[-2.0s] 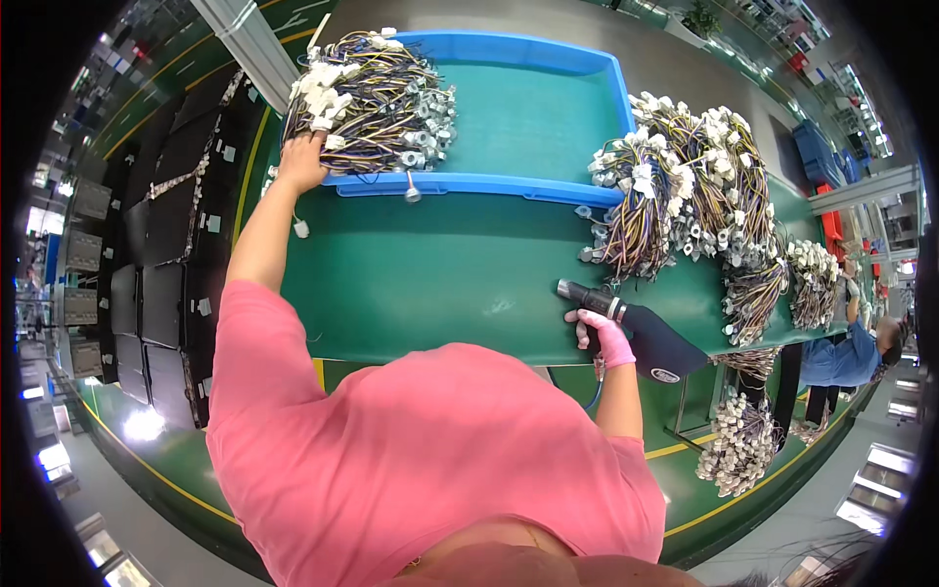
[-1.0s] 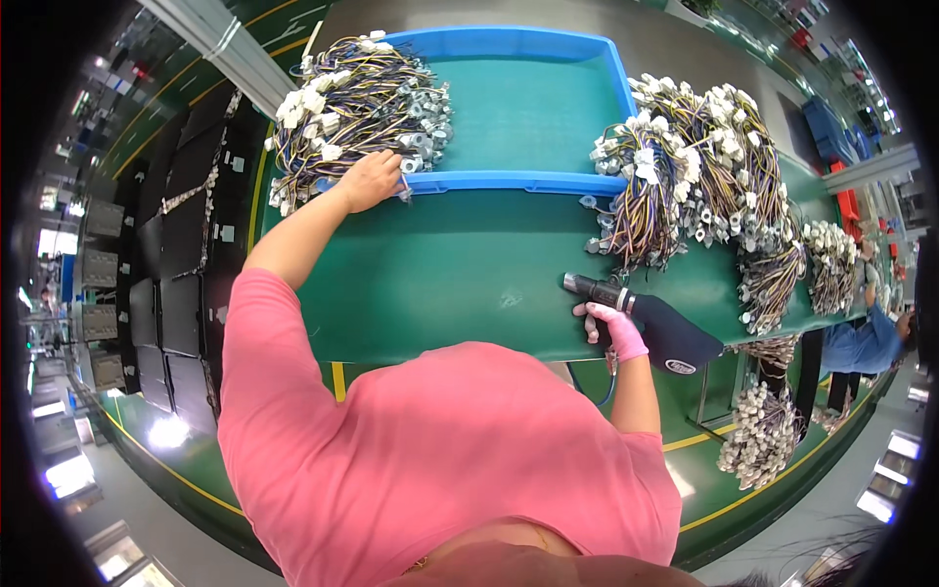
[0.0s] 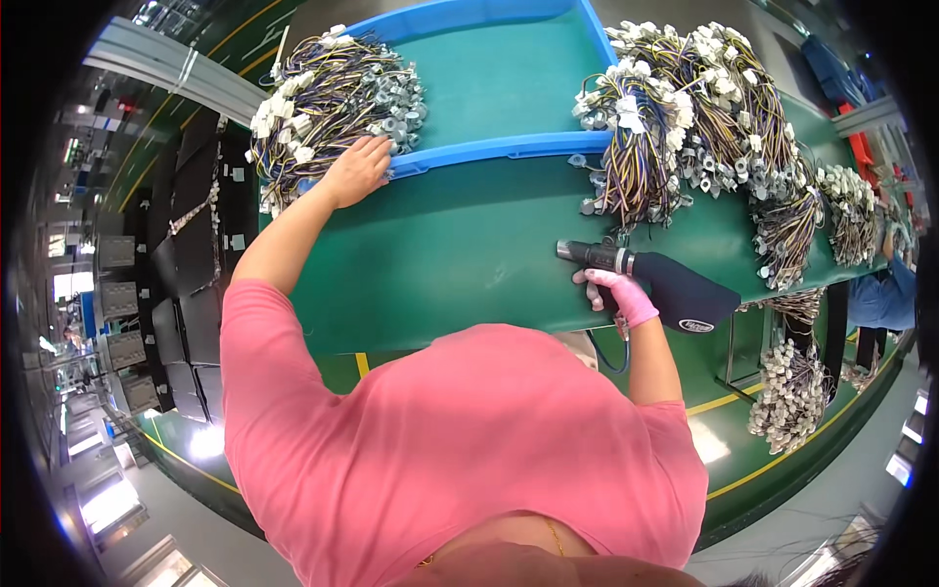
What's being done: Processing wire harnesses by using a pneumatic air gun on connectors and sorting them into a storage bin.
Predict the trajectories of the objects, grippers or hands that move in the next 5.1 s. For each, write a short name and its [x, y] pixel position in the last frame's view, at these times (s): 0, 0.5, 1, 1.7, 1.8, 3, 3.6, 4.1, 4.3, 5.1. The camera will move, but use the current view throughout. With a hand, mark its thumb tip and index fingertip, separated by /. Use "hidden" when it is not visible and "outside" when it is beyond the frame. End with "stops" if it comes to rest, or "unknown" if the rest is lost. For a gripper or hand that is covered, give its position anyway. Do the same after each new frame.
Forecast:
pneumatic air gun with dark dust bag: [643, 271] [643, 271] [644, 271] [641, 271] [643, 272] [628, 280] [645, 302] [629, 305] [658, 313] [657, 278]
wire harness bundle with white connectors: [634, 144] [634, 144] [634, 144] [634, 144] [634, 144] [505, 215] [454, 244] [462, 250] [466, 247] [471, 248]
left hand: [385, 179]/[386, 157] [371, 172]/[387, 152] [365, 127]/[367, 113] [389, 167]/[394, 153] [393, 162]/[394, 150] [440, 217]/[448, 201] [490, 259]/[484, 221] [541, 275]/[550, 243] [544, 286]/[548, 259] [550, 264]/[535, 225]
right hand: [589, 273]/[582, 281] [588, 272]/[581, 279] [589, 273]/[582, 280] [587, 274]/[580, 282] [587, 274]/[579, 281] [573, 282]/[566, 291] [578, 278]/[581, 280] [576, 300]/[583, 304] [595, 308]/[597, 316] [598, 273]/[598, 282]

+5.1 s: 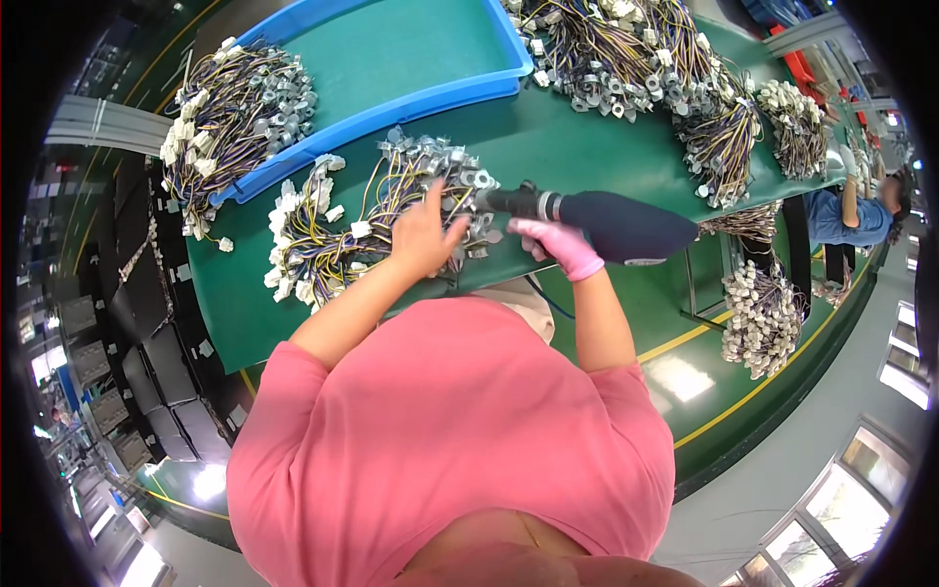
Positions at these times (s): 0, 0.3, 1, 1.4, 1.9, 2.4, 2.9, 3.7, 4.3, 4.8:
pneumatic air gun with dark dust bag: [580, 214] [603, 201] [575, 178] [567, 168] [539, 144] [555, 141] [576, 169] [594, 191] [593, 196] [588, 199]
wire harness bundle with white connectors: [376, 223] [375, 223] [375, 231] [377, 230] [383, 232] [380, 236] [374, 245] [345, 234] outside [268, 52]
left hand: [461, 222]/[439, 186] [467, 211]/[453, 187] [467, 219]/[452, 199] [463, 200]/[446, 179] [399, 161]/[371, 159] [449, 170]/[436, 147] [368, 286]/[355, 227] [341, 221]/[344, 198] outside [233, 61]/[241, 44]
right hand: [513, 221]/[517, 230] [539, 203]/[540, 211] [510, 202]/[514, 215] [505, 190]/[510, 199] [473, 172]/[482, 185] [489, 149]/[495, 165] [523, 185]/[512, 187] [531, 190]/[525, 204] stops

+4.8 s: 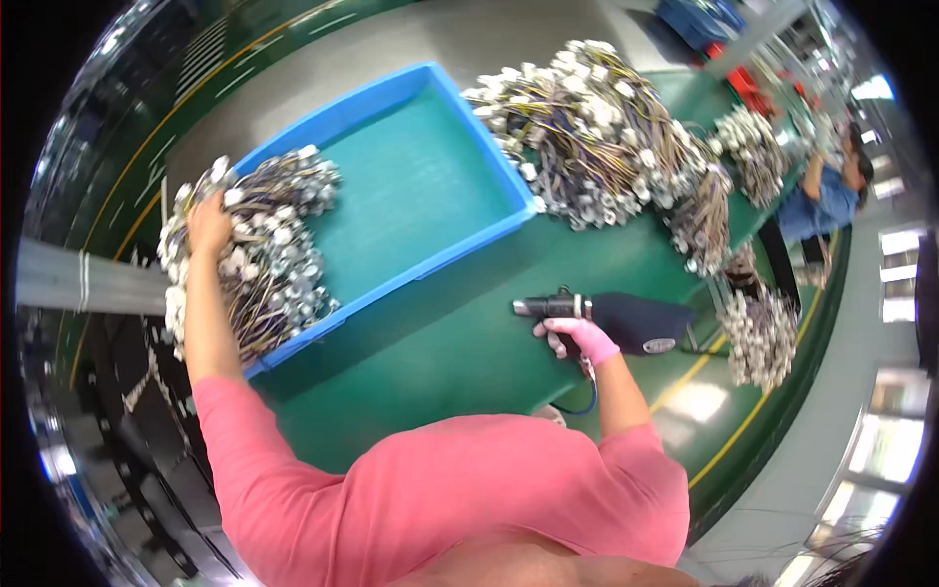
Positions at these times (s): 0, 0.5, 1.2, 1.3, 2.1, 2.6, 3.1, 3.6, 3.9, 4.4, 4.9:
pneumatic air gun with dark dust bag: [599, 313] [584, 310] [568, 333] [563, 333] [611, 339] [668, 318] [579, 335] [609, 359] [597, 359] [587, 340] [573, 324]
wire harness bundle with white connectors: [634, 117] [634, 117] [620, 123] [619, 122] [589, 174] [511, 275] [401, 369] [406, 372] [405, 376] [409, 379] [408, 384]
left hand: [218, 211]/[222, 190] [418, 188]/[417, 155] [640, 103]/[612, 99] [632, 104]/[612, 98] [575, 159]/[586, 158] [498, 315]/[503, 272] [398, 417]/[380, 407] [491, 388]/[486, 366] [487, 402]/[473, 368] [493, 371]/[479, 348] [479, 346]/[444, 328]
right hand: [550, 322]/[542, 329] [533, 327]/[531, 336] [529, 361]/[531, 369] [528, 364]/[532, 370] [569, 362]/[563, 361] [623, 317]/[612, 307] [530, 363]/[533, 364] [552, 383]/[554, 385] [541, 388]/[543, 390] [535, 365]/[542, 370] [526, 355]/[535, 363]

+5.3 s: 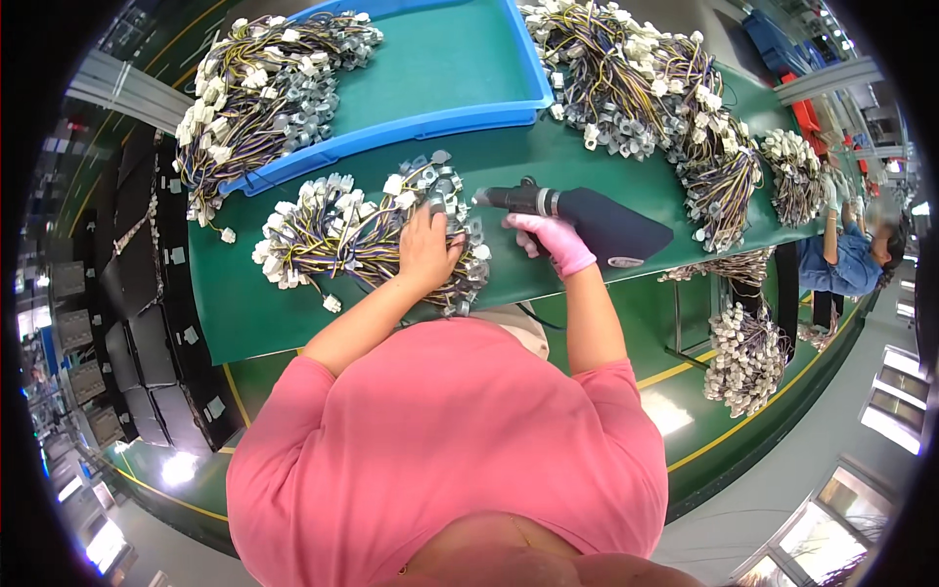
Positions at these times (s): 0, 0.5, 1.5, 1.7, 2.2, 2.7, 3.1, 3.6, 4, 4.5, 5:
pneumatic air gun with dark dust bag: [572, 210] [539, 193] [538, 175] [566, 179] [549, 166] [591, 232] [594, 243] [599, 239] [599, 244] [589, 243] [571, 252]
wire harness bundle with white connectors: [374, 241] [373, 243] [376, 252] [374, 247] [378, 250] [380, 251] [387, 238] [292, 26] [300, 66] stops
left hand: [455, 234]/[438, 216] [440, 217]/[420, 187] [458, 203]/[457, 187] [456, 260]/[464, 249] [431, 216]/[430, 198] [366, 290]/[372, 238] [363, 254]/[369, 224] [269, 31]/outside [296, 81]/[285, 53] [259, 59]/[256, 36] [603, 42]/[601, 54]
right hand: [511, 217]/[514, 229] [477, 219]/[486, 226] [484, 195]/[494, 208] [501, 195]/[503, 204] [486, 184]/[490, 196] [532, 251]/[523, 253] [539, 249]/[534, 256] [542, 246]/[536, 255] [545, 253]/[533, 252] [533, 249]/[526, 259] [515, 259]/[522, 271]

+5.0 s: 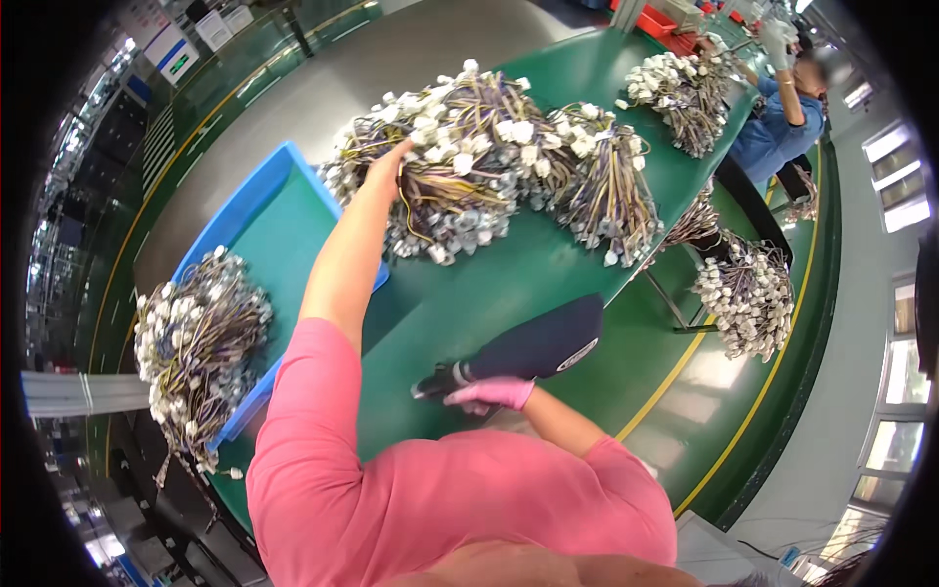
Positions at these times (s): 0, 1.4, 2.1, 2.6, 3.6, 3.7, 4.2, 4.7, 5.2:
pneumatic air gun with dark dust bag: [496, 361] [557, 348] [570, 318] [488, 347] [510, 417] [496, 428] [503, 397] [524, 370] [508, 353]
wire harness bundle with white connectors: [437, 183] [354, 359] [366, 408] [358, 426] [352, 439] stops
left hand: [409, 137]/[419, 145] [347, 277]/[349, 256] [348, 353]/[361, 334] [320, 441]/[318, 428] [422, 454]/[409, 431] [427, 448]/[409, 419] [423, 433]/[408, 409] [409, 417]/[395, 397] [412, 396]/[386, 377]
right hand: [447, 399]/[462, 403] [498, 370]/[487, 361] [514, 331]/[499, 315] [461, 387]/[453, 382] [460, 438]/[464, 430] [446, 452]/[448, 444] [453, 425]/[453, 413] [461, 391]/[470, 394] [456, 384]/[467, 389]

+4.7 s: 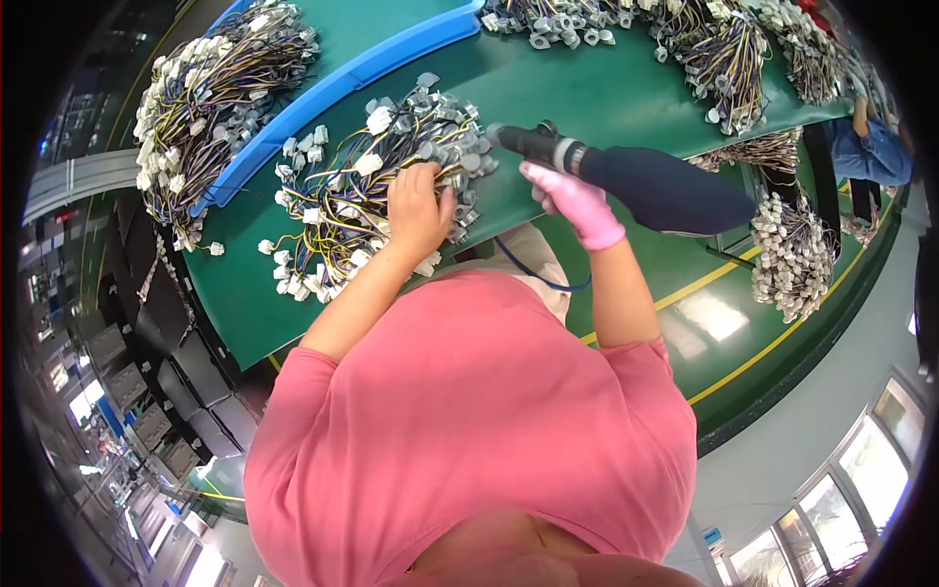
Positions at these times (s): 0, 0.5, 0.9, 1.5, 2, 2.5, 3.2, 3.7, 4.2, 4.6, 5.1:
pneumatic air gun with dark dust bag: [605, 170] [592, 146] [552, 124] [554, 100] [530, 87] [577, 110] [630, 146] [629, 145] [625, 149] [629, 157] [629, 158]
wire harness bundle with white connectors: [374, 191] [368, 195] [370, 192] [386, 201] [391, 198] [370, 207] [382, 218] [387, 217] [230, 157] [215, 57] [236, 84]
left hand: [445, 191]/[438, 161] [456, 168]/[433, 139] [451, 162]/[432, 130] [406, 121]/[382, 116] [420, 111]/[408, 101] [398, 207]/[396, 145] [384, 232]/[372, 189] [393, 231]/[372, 202] [212, 111]/[222, 63] [194, 47]/[208, 24] [242, 138]/[242, 67]
right hand: [524, 169]/[531, 178] [520, 160]/[529, 173] [487, 155]/[497, 163] [486, 126]/[497, 139] [470, 118]/[482, 130] [522, 144]/[521, 151] [568, 139]/[556, 147] [566, 136]/[557, 145] [564, 134]/[553, 138] [565, 139]/[555, 141] [568, 141]/[558, 144]

